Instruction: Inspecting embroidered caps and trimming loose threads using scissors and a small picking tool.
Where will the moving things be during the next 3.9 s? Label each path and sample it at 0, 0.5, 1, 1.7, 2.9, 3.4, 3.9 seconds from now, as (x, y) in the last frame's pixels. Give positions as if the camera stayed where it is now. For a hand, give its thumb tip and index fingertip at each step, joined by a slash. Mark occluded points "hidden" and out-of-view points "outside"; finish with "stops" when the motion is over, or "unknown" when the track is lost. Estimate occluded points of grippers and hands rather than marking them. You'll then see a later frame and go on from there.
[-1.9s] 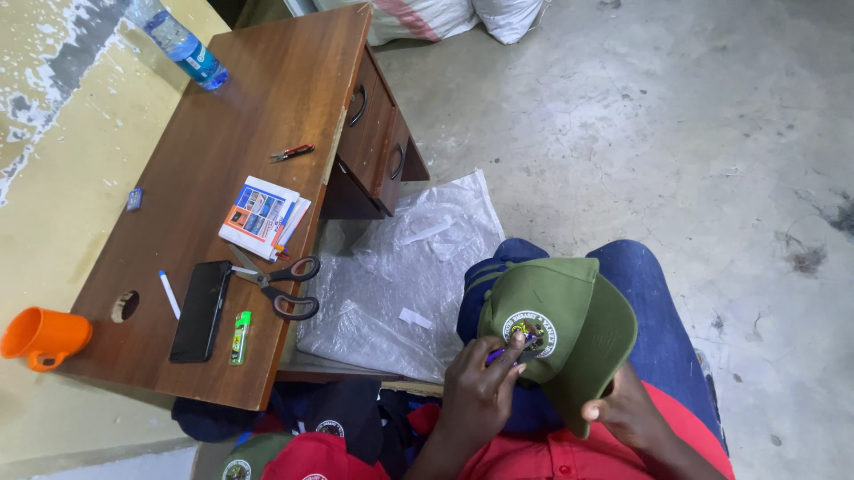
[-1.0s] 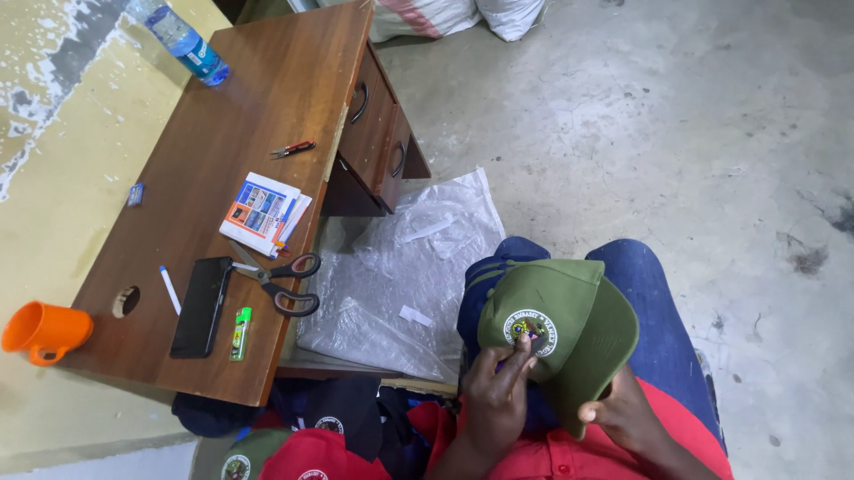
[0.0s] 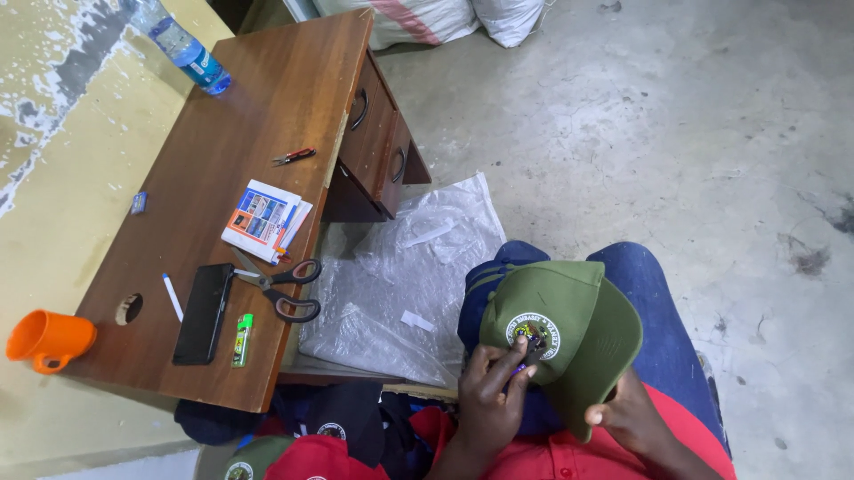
olive green embroidered cap: (560, 333) (561, 333) (559, 336) (558, 332) (577, 333) (579, 339) (582, 347)
purple thread snips: (526, 359) (528, 353) (532, 371) (533, 362) (522, 359) (373, 342) (268, 331)
green lighter: (242, 340) (242, 340) (242, 340) (242, 340) (242, 340) (242, 340) (254, 324)
left hand: (527, 371)/(525, 342) (525, 373)/(528, 342) (541, 378)/(530, 344) (544, 373)/(528, 337) (523, 382)/(522, 356) (267, 366)/(256, 349) (257, 334)/(248, 330)
right hand: (587, 412)/(588, 337) (588, 411)/(579, 347) (581, 416)/(574, 352) (567, 425)/(564, 363) (601, 418)/(595, 350) unknown

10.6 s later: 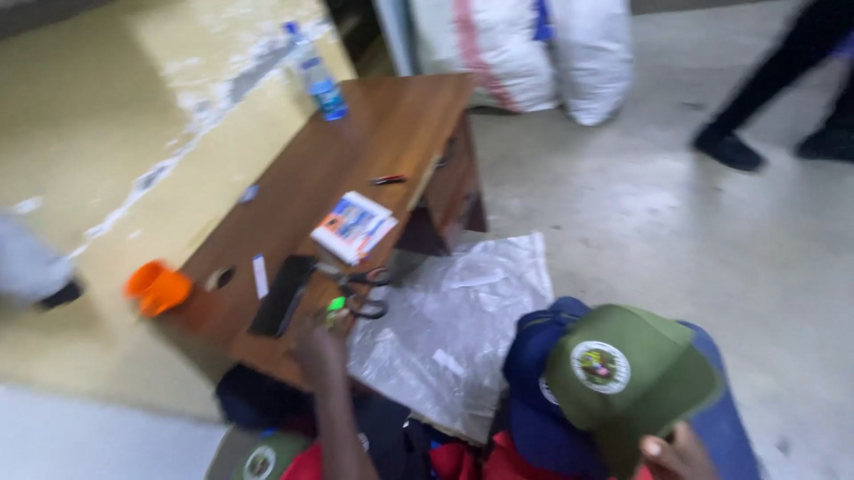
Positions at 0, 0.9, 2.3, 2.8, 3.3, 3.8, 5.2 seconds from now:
olive green embroidered cap: (627, 377) (636, 370) (648, 367) (648, 368) (650, 371) stops
purple thread snips: hidden (476, 333) (622, 368) stops
green lighter: (334, 313) (352, 306) stops
left hand: (343, 316)/(329, 320) (478, 348)/(474, 321) (617, 379)/(620, 347) (615, 378)/(618, 347) (619, 379)/(625, 345) stops
right hand: (655, 447)/(639, 435) (648, 434)/(643, 386) (655, 438)/(649, 380) (653, 440)/(645, 388) (664, 440)/(652, 388) (666, 432)/(655, 382) (666, 448)/(647, 402)

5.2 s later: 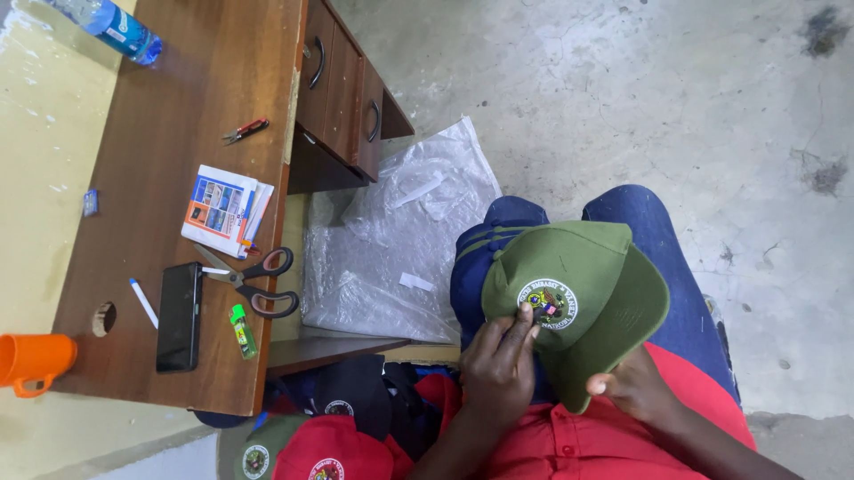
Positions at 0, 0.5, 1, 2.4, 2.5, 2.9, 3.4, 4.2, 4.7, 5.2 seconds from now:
right hand: (593, 381)/(575, 322) (595, 385)/(582, 317) (587, 391)/(584, 316) (589, 391)/(583, 320) (591, 390)/(585, 321) (590, 391)/(582, 326) (592, 390)/(582, 330) (589, 392)/(577, 340) stops

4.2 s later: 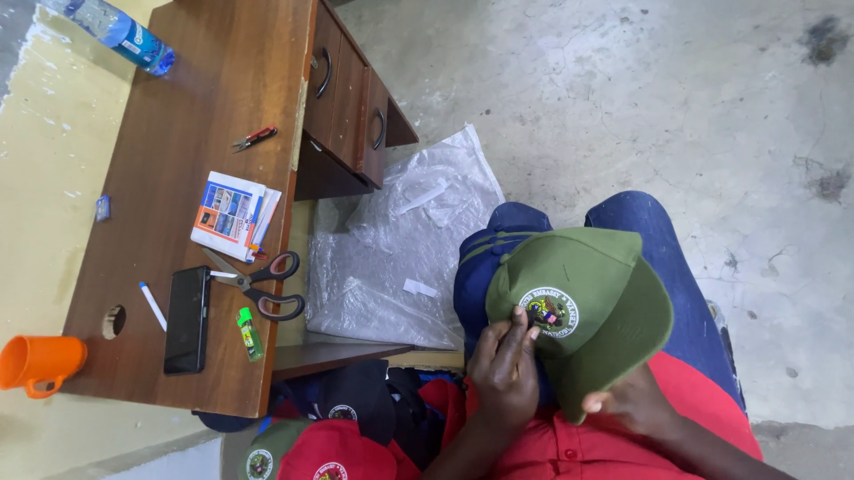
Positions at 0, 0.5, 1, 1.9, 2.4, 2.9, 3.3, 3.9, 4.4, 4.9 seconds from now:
olive green embroidered cap: (578, 309) (579, 308) (578, 311) (555, 336) (386, 397) (298, 441) outside stops
navy blue embroidered cap: (471, 295) (471, 295) (471, 295) (471, 295) (471, 295) (514, 326) (507, 328) (521, 338) (519, 302) (544, 312)
purple thread snips: (531, 321) (532, 324) (537, 326) (449, 303) (430, 307) (411, 311) (397, 314) (425, 285) hidden hidden
left hand: (530, 332)/(521, 308) (532, 333)/(521, 307) (536, 334)/(526, 309) (462, 304)/(465, 273) (325, 389)/(337, 364) unknown
right hand: (592, 394)/(580, 343) (594, 392)/(581, 346) (593, 389)/(579, 348) (559, 384)/(556, 317) (539, 419)/(512, 361) (541, 417)/(521, 378) (539, 402)/(515, 375) (601, 407)/(579, 332) (622, 292)/(583, 297) (643, 372)/(592, 336)

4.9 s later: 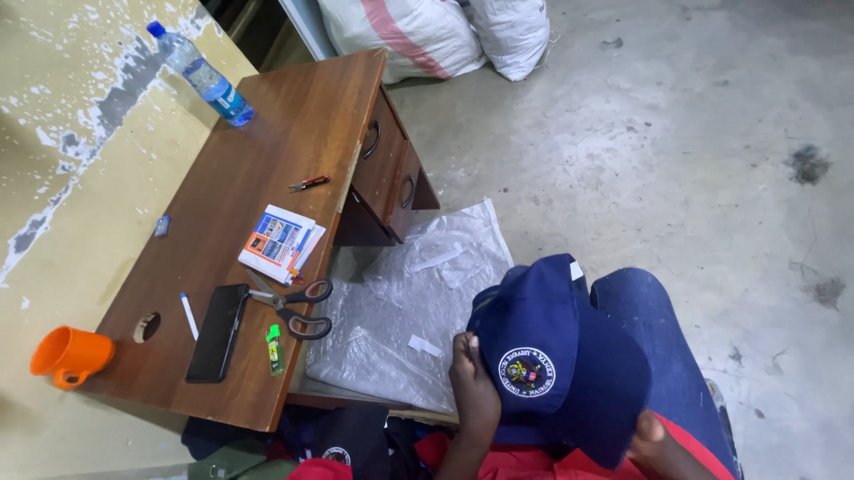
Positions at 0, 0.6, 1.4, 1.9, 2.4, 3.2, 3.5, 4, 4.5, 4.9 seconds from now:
navy blue embroidered cap: (554, 353) (529, 333) (517, 331) (510, 331) (516, 327) (524, 335) (525, 336) (529, 338) (538, 334) (544, 326)
left hand: (474, 341)/(484, 343) (523, 391)/(512, 347) (522, 383)/(513, 351) (529, 377)/(516, 349) (526, 376)/(515, 347) (528, 376)/(521, 346) (529, 374)/(519, 347) (529, 373)/(518, 346) (529, 375)/(517, 344) (530, 384)/(533, 356)
right hand: (644, 427)/(595, 390) (581, 401)/(567, 345) (596, 415)/(559, 347) (580, 405)/(561, 335) (578, 401)/(559, 337) (580, 400)/(562, 339) (581, 399)/(562, 339) (582, 395)/(563, 334) (601, 374)/(558, 345) (593, 372)/(547, 341)

